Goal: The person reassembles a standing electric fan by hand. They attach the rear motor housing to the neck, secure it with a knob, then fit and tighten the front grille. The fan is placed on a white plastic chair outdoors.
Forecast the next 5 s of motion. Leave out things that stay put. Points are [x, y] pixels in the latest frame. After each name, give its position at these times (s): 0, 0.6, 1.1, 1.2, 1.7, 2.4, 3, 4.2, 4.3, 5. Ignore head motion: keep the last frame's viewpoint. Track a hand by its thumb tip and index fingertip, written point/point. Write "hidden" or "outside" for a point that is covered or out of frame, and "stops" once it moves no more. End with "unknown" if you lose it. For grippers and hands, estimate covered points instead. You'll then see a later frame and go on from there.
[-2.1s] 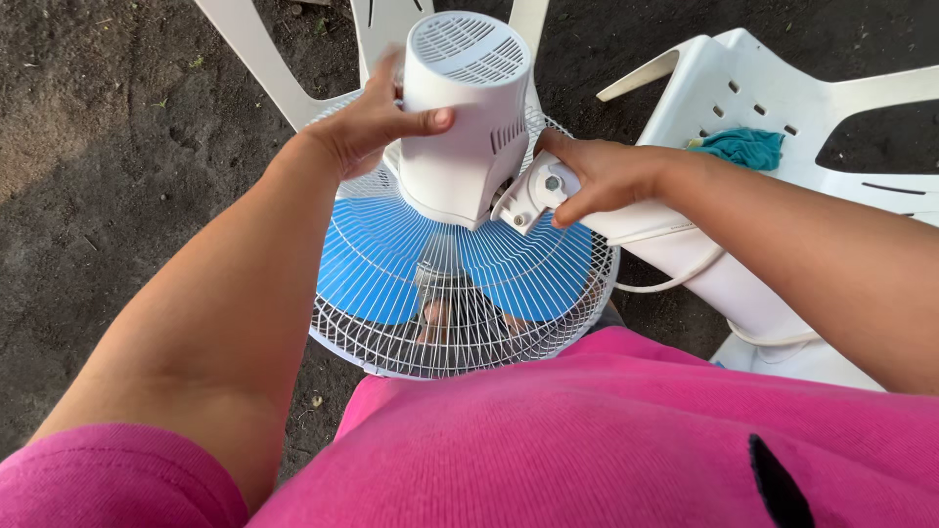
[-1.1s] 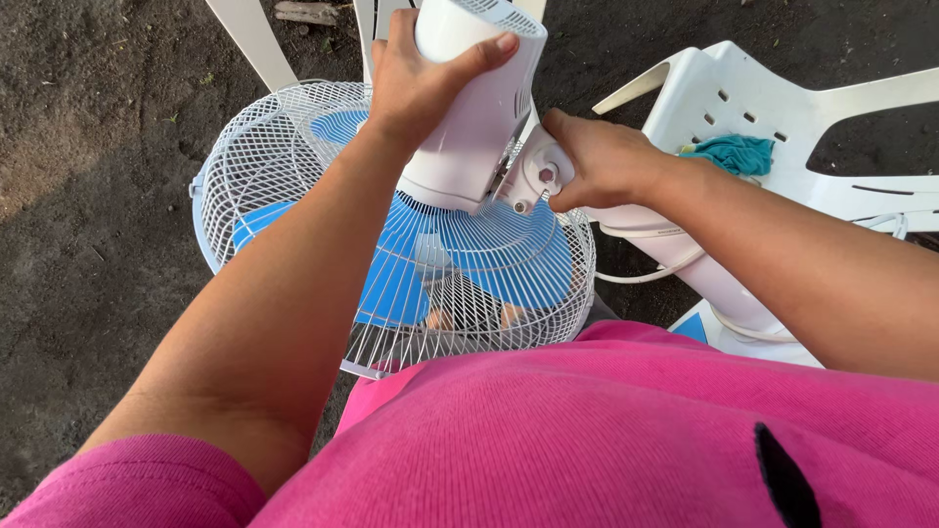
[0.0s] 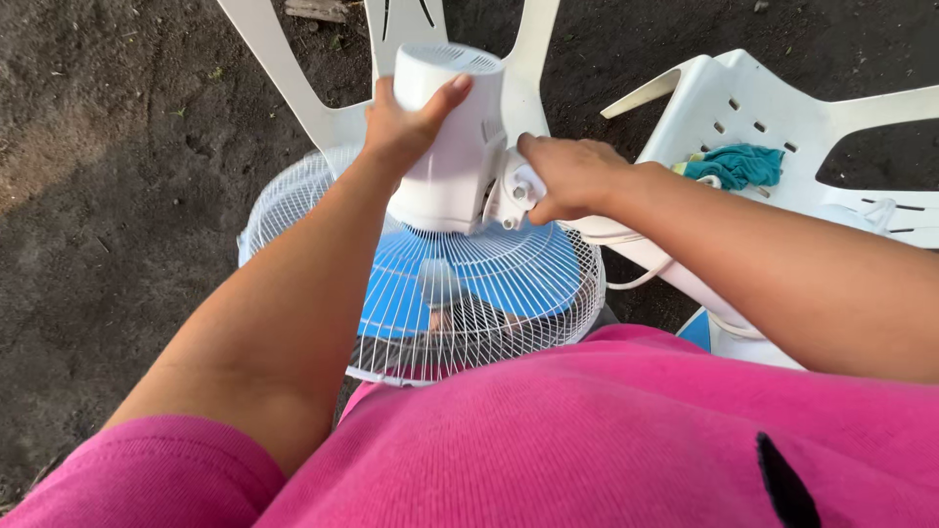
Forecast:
white electric fan with blue blades: [445, 213] [435, 219] [433, 219] [432, 216] [430, 209] [426, 211] [423, 216] [438, 209] [438, 204] [436, 213]
small metal bolt: [519, 192] [519, 183] [516, 186] [517, 185] [519, 182] [512, 186] [507, 190] [514, 188] [516, 184] [492, 208]
left hand: [467, 87]/[410, 84] [482, 150]/[465, 130] [513, 185]/[505, 173] [511, 185]/[503, 173] [512, 180]/[501, 180] [532, 199]/[509, 177] [489, 178]/[483, 187] [474, 113]/[389, 36] [474, 108]/[391, 31] [478, 112]/[392, 46]
right hand: [539, 221]/[535, 158] [538, 218]/[536, 160] [541, 228]/[527, 165] [533, 210]/[528, 172] [526, 160]/[533, 178] [520, 160]/[527, 178] [514, 166]/[527, 183] [552, 231]/[537, 166] [558, 224]/[538, 157] [547, 244]/[539, 170]

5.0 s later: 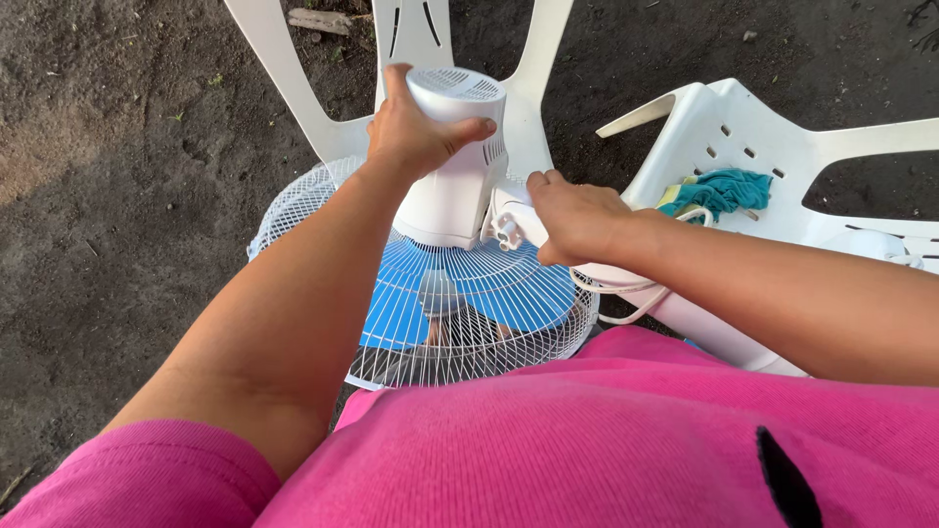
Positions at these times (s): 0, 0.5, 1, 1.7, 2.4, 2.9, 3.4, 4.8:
white electric fan with blue blades: [443, 230] [448, 232] [456, 223] [467, 211] [474, 205] [471, 198] stops
small metal bolt: [497, 226] [517, 224] [517, 226] [518, 206] hidden hidden hidden hidden
left hand: [488, 134]/[405, 66] [493, 136]/[414, 71] [504, 136]/[428, 65] [488, 135]/[417, 67] [496, 195]/[406, 133] [520, 229]/[515, 227] [517, 223]/[510, 235] [513, 222]/[510, 233]
right hand: [551, 263]/[544, 191] [550, 248]/[547, 193] [551, 254]/[549, 180] [547, 230]/[551, 169] [526, 254]/[550, 204] [541, 247]/[537, 213] [544, 246]/[540, 209] [534, 258]/[540, 205]

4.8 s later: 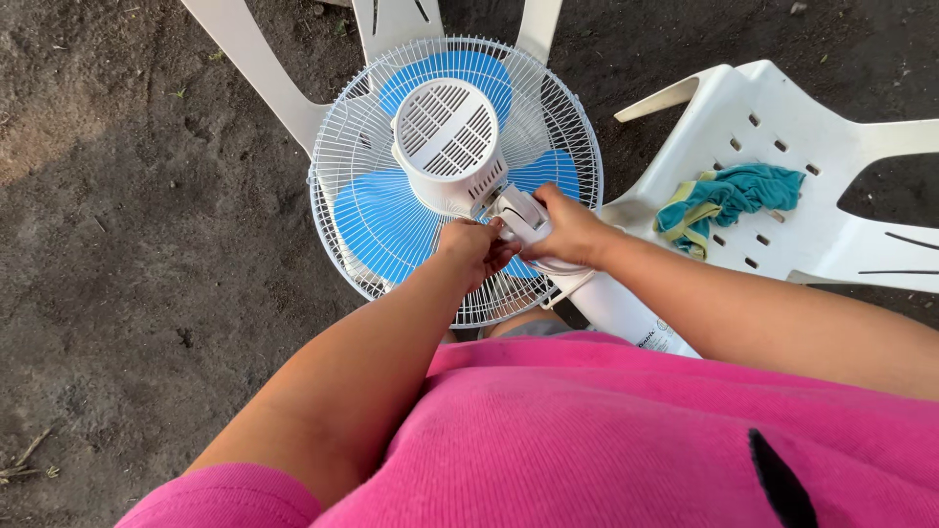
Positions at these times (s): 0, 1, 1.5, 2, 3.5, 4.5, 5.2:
white electric fan with blue blades: [458, 186] [458, 182] [458, 182] [456, 185] [436, 234] [440, 226] [428, 218]
small metal bolt: hidden hidden hidden hidden [488, 203] hidden [474, 216]
left hand: [501, 218]/[499, 229] [500, 216]/[481, 223] [485, 228]/[503, 250] [506, 238]/[490, 236] [444, 123]/[374, 81] [487, 206]/[480, 204] [487, 240]/[460, 195]
right hand: [521, 259]/[531, 201] [520, 252]/[532, 196] [518, 257]/[531, 202] [516, 257]/[531, 201] [516, 224]/[523, 195] [516, 237]/[532, 212] [515, 240]/[526, 200]

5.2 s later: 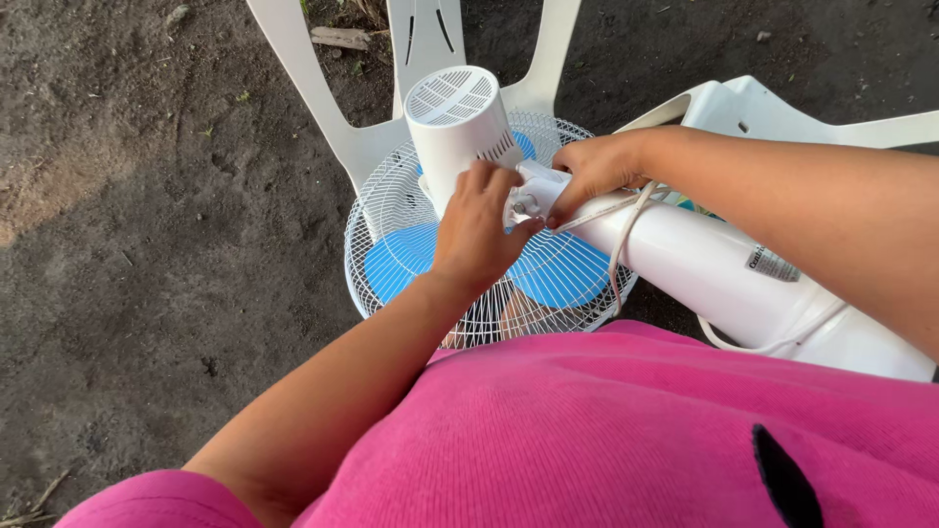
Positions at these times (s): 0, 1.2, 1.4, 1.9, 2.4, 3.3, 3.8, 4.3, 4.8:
white electric fan with blue blades: [477, 213] [483, 226] [479, 229] [459, 201] [444, 194] [539, 236] [637, 187] [663, 212] [544, 237]
left hand: [535, 225]/[512, 186] [469, 174]/[404, 164] [479, 164]/[404, 122] [519, 171]/[441, 72] [520, 184]/[433, 81] [618, 179]/[541, 129] unknown
right hand: [556, 227]/[557, 198] [559, 232]/[561, 199] [557, 234]/[561, 195] [552, 241]/[564, 198] [530, 259]/[563, 205] [609, 235]/[621, 164] [710, 232]/[744, 170] [747, 239]/[725, 199] [605, 217]/[610, 224]

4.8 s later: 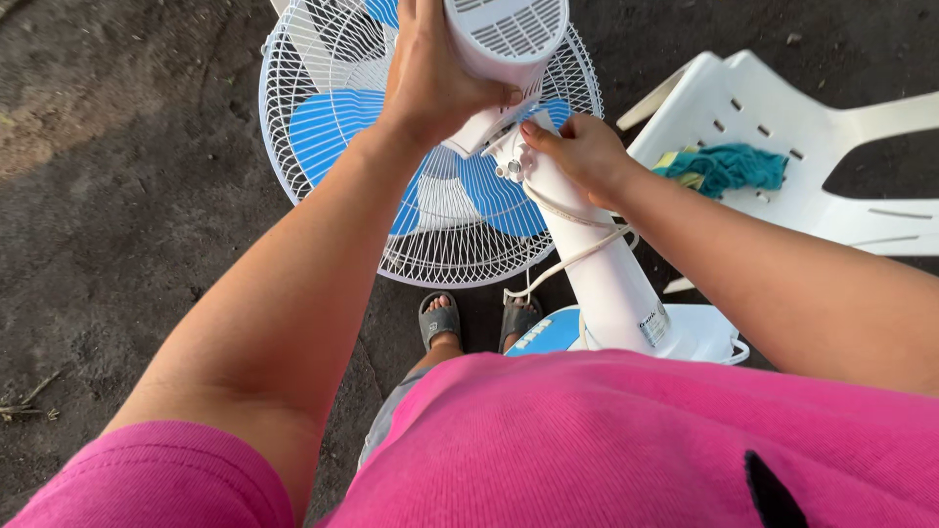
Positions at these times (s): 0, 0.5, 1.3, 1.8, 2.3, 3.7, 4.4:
white electric fan with blue blades: [455, 132] [433, 139] [454, 152] [457, 158] [464, 149] [394, 145] [443, 125]
left hand: [512, 96]/outside [454, 89]/[404, 3] [472, 162]/[467, 163] [473, 170]/[470, 182] [466, 159]/[470, 188] [384, 153]/[393, 160] [420, 103]/[429, 118]
right hand: [525, 125]/[539, 142] [480, 134]/[504, 149] [481, 158]/[519, 169] [483, 165]/[516, 174] [477, 162]/[515, 169] [392, 155]/[424, 181] [444, 128]/[447, 162]

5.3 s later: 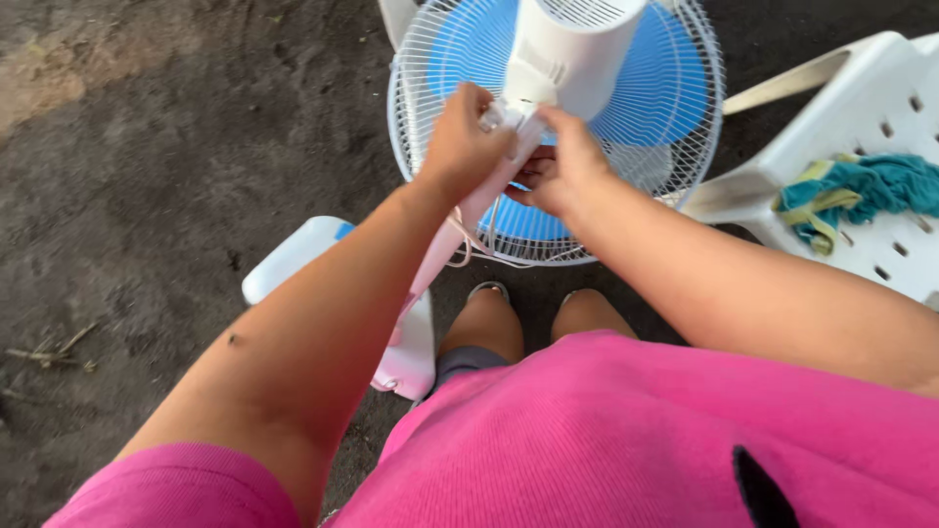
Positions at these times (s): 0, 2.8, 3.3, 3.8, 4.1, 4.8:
white electric fan with blue blades: [550, 117] hidden hidden [551, 126] [552, 102] [580, 130]
right hand: [541, 107]/[514, 136] [593, 151]/[597, 148] [618, 167]/[625, 168] [631, 242]/[633, 241] [616, 209]/[615, 212] [582, 177]/[575, 174]

